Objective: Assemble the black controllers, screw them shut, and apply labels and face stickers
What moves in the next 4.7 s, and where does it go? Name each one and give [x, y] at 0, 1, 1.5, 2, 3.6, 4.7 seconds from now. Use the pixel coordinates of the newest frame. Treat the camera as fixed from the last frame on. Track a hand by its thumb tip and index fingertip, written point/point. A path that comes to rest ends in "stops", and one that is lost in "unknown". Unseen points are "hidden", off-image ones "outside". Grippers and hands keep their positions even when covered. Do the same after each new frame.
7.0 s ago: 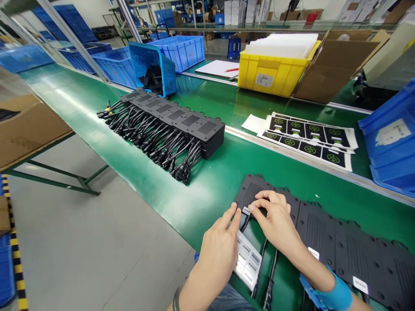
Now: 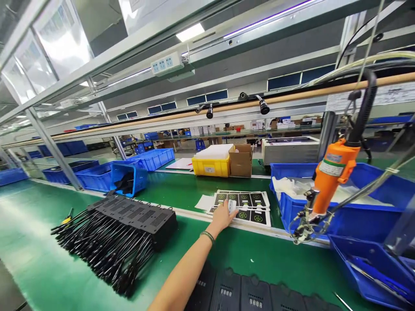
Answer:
small white barcode label sheet: [232, 206] [324, 268] stops
long face sticker backing sheet: [243, 200] [237, 202] [229, 224] outside outside outside
left hand: [234, 211]/[231, 205] [236, 212]/[235, 206] [228, 198]/[225, 197] outside outside outside

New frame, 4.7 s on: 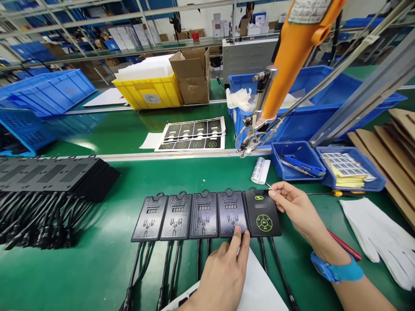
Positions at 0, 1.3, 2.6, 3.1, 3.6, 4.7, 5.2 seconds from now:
long face sticker backing sheet: [258, 289] [260, 287] [236, 265] [247, 309] hidden hidden hidden
black and green face sticker: hidden hidden outside [226, 250] [233, 215] stops
left hand: [225, 263]/[246, 233] [234, 260]/[252, 234] [214, 297]/[212, 255] [227, 308]/[238, 307] [212, 256]/[217, 235] [222, 261]/[224, 236] [222, 261]/[224, 236]
right hand: [268, 190]/[270, 193] [262, 192]/[263, 192] [224, 284]/[212, 286] [252, 269]/[250, 266] [240, 192]/[243, 196] [235, 194]/[240, 195] [234, 194]/[238, 195]

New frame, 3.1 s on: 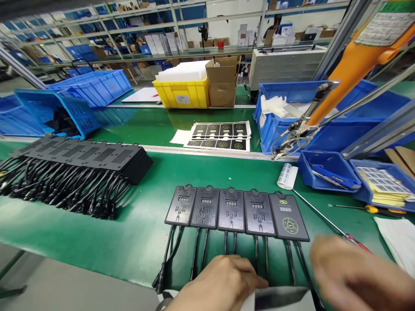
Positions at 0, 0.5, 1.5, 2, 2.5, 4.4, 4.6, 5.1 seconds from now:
long face sticker backing sheet: [279, 300] hidden hidden hidden hidden outside outside [203, 280]
black and green face sticker: [258, 242] [261, 212] [260, 211] [259, 212] [260, 213] [261, 218] stops
black and green face sticker: hidden hidden hidden hidden hidden hidden [242, 226] [236, 206]
left hand: [258, 295]/[269, 297] [238, 249]/[244, 230] [247, 255]/[250, 231] [247, 255]/[251, 231] [246, 253]/[250, 230] outside [157, 309]/outside [216, 252]/[212, 245]
right hand: [296, 256]/[292, 255] [271, 192]/[272, 196] [265, 193]/[268, 195] stops

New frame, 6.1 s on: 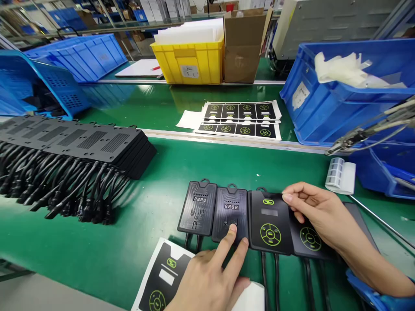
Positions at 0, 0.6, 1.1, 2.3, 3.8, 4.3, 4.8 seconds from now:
long face sticker backing sheet: [250, 298] [254, 297] [256, 287] outside [302, 260] outside hidden
black and green face sticker: [270, 222] [269, 222] [268, 221] [289, 229] stops
black and green face sticker: hidden hidden hidden hidden outside [403, 277] [409, 254]
left hand: [244, 269]/[245, 241] [244, 271]/[251, 247] [242, 270]/[250, 246] [238, 309]/[241, 268] [273, 236]/[271, 214] outside [215, 234]/[225, 170]
right hand: [283, 195]/[284, 199] [281, 195]/[281, 198] [279, 196]/[277, 197] [284, 219]/[281, 200] outside unknown

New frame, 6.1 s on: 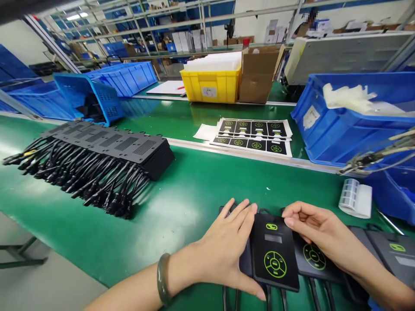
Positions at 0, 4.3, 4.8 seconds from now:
short face sticker backing sheet: hidden outside [252, 274]
black and green face sticker: [274, 251] [283, 262] [283, 262]
left hand: [271, 305]/[262, 210] outside [257, 294]/[232, 268]
right hand: [284, 218]/[283, 222] outside unknown

